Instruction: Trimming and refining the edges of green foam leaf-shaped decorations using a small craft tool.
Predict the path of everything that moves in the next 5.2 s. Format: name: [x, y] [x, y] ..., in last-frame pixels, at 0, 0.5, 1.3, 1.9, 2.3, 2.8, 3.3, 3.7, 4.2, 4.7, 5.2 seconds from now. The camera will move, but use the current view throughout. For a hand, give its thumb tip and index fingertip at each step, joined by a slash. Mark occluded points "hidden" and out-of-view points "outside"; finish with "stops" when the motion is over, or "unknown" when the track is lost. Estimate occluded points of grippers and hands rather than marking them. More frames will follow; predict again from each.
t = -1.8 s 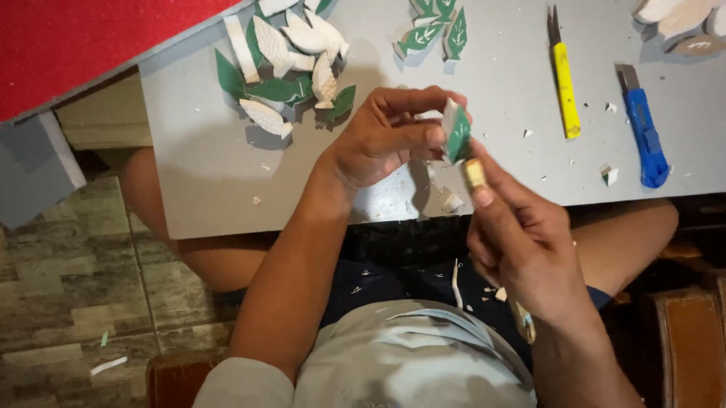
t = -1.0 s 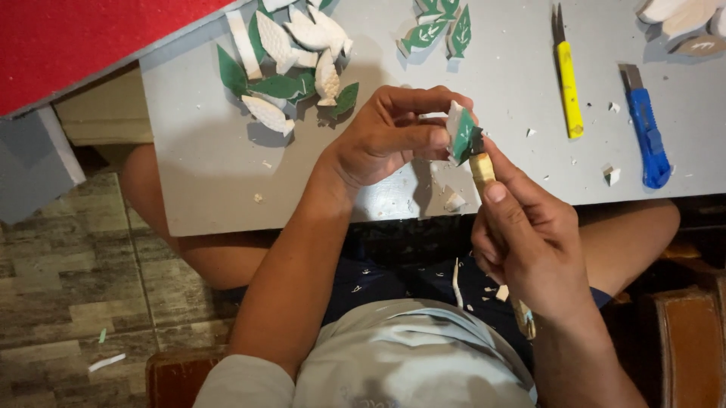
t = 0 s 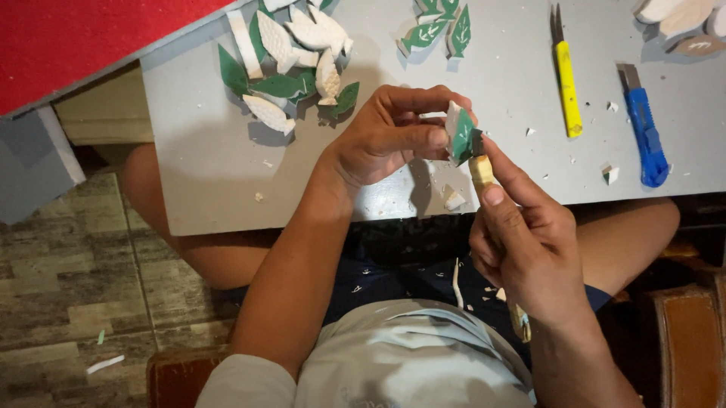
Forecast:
wooden-handled carving tool: [497, 224] [499, 230] [497, 233] [497, 229] [496, 229] [497, 239] [489, 229] [488, 229] [490, 232] stops
left hand: [437, 143]/[457, 102] [435, 142]/[452, 100] [435, 145]/[456, 106] [436, 145]/[458, 103] [436, 146]/[459, 108] [437, 131]/[464, 91] [439, 137]/[467, 99] [439, 141]/[466, 102] [440, 145]/[466, 110] [436, 147]/[465, 114] [432, 148]/[458, 112]
right hand: [491, 192]/[477, 140] [488, 199]/[476, 143] [486, 201]/[472, 142] [486, 197]/[478, 137] [485, 197]/[476, 137] [484, 225]/[483, 165] [470, 216]/[474, 155] [473, 217]/[474, 156] [474, 222]/[474, 163] [475, 226]/[472, 167] [475, 232]/[472, 169]

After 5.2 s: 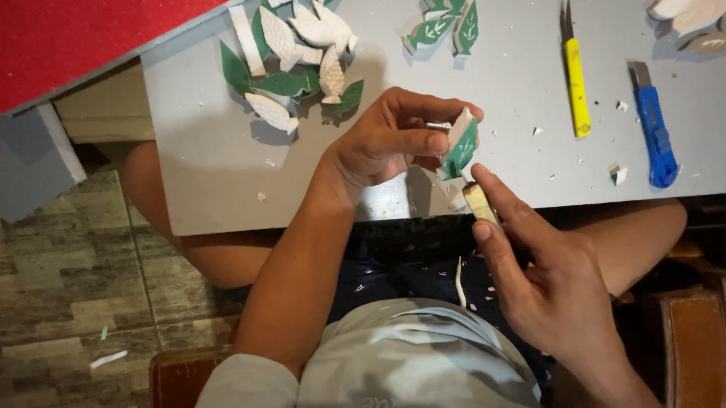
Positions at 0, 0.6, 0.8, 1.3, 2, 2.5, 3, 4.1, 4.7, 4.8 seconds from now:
wooden-handled carving tool: [497, 241] [495, 238] [496, 238] [526, 252] [518, 239] [518, 239] [511, 241] [513, 247] stops
left hand: [439, 148]/[467, 112] [443, 149]/[475, 115] [446, 150]/[476, 116] [446, 139]/[481, 106] [448, 136]/[480, 109] [450, 135]/[482, 111] [450, 138]/[479, 110] [443, 140]/[471, 111] stops
right hand: [483, 235]/[481, 171] [480, 232]/[479, 168] [479, 229]/[479, 167] [499, 232]/[495, 167] [495, 205]/[478, 168] [496, 204]/[477, 165] [488, 209]/[473, 168] stops

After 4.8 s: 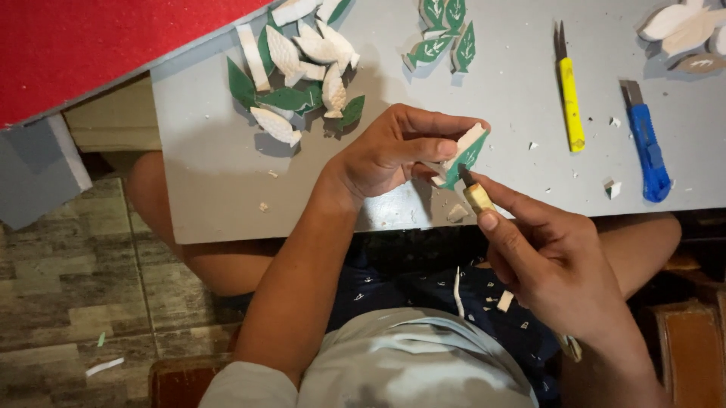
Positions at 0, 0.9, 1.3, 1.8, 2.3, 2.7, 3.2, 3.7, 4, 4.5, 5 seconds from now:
green foam leaf with carved veins: [464, 156] [460, 137] [466, 126] [455, 129] [459, 137] [458, 142] [457, 133] stops
wooden-handled carving tool: [515, 256] [532, 254] [209, 281] [493, 268] [504, 223] [498, 217] [512, 221] [494, 234] [496, 234] [494, 231] [491, 235]
left hand: [447, 154]/[475, 128] [444, 140]/[471, 107] [456, 131]/[475, 97] [434, 133]/[462, 95] [438, 140]/[464, 106] [438, 143]/[461, 113] [436, 136]/[458, 103] [434, 128]/[455, 95] [436, 132]/[455, 98] stops
right hand: [486, 221]/[472, 180] [506, 230]/[489, 186] [242, 341]/[239, 350] [488, 243]/[458, 236] [495, 215]/[483, 166] [491, 208]/[480, 160] [503, 214]/[487, 166] [489, 195]/[474, 153] [488, 191]/[474, 148] [482, 191]/[470, 148] [479, 195]/[472, 146]

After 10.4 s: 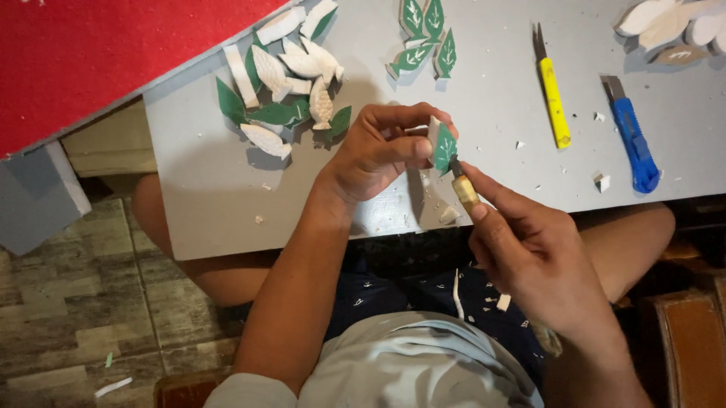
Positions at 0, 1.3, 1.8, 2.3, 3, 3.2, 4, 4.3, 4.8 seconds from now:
green foam leaf with carved veins: [442, 145] [444, 152] [446, 155] [444, 152] [440, 138] [445, 139] [486, 95] [494, 73] [464, 85]
wooden-handled carving tool: [499, 252] [511, 250] [513, 253] [517, 266] [458, 260] [479, 224] [516, 146] [516, 120] [493, 128]
left hand: [424, 154]/[440, 116] [426, 150]/[451, 125] [430, 155]/[453, 128] [428, 155]/[451, 126] [422, 143]/[443, 108] [427, 142]/[450, 107] [371, 217]/[363, 185] [262, 252]/[212, 231] [258, 252]/[198, 248]
right hand: [477, 215]/[458, 168] [480, 219]/[458, 175] [482, 218]/[458, 172] [486, 238]/[452, 194] [451, 278]/[413, 220] [461, 235]/[461, 150] [474, 128]/[504, 113] [488, 107]/[505, 90] [466, 113]/[477, 97]

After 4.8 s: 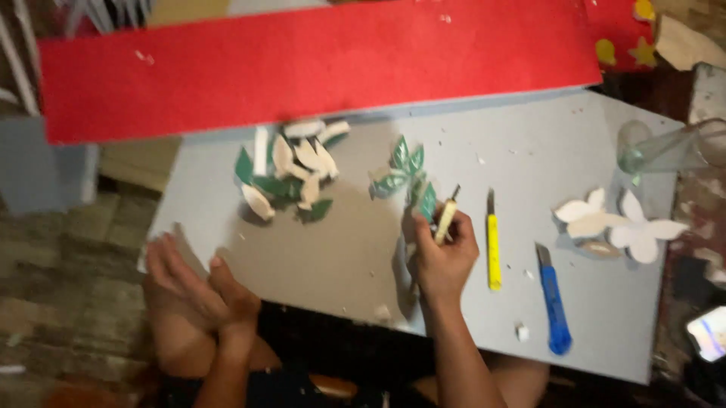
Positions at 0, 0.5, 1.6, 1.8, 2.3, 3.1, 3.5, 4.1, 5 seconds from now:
green foam leaf with carved veins: [425, 201] [416, 199] [416, 199] [413, 197] [420, 194] [407, 195] [406, 199] [407, 198] [411, 174]
wooden-handled carving tool: [438, 240] [432, 236] [433, 226] [430, 227] [433, 236] [431, 230] [434, 238] [436, 245] [452, 221]
foam leaf with textured white back: [282, 156] [282, 156] [282, 156] [282, 156] [282, 156] [282, 156] [282, 156] [323, 163] [388, 173]
right hand: [420, 221]/[433, 213] [406, 219]/[425, 215] [404, 220]/[416, 219] [405, 215]/[421, 213] [411, 214]/[428, 213] [409, 217]/[417, 212] [411, 225]/[417, 218] [402, 226]/[417, 218] [456, 208]/[442, 181]

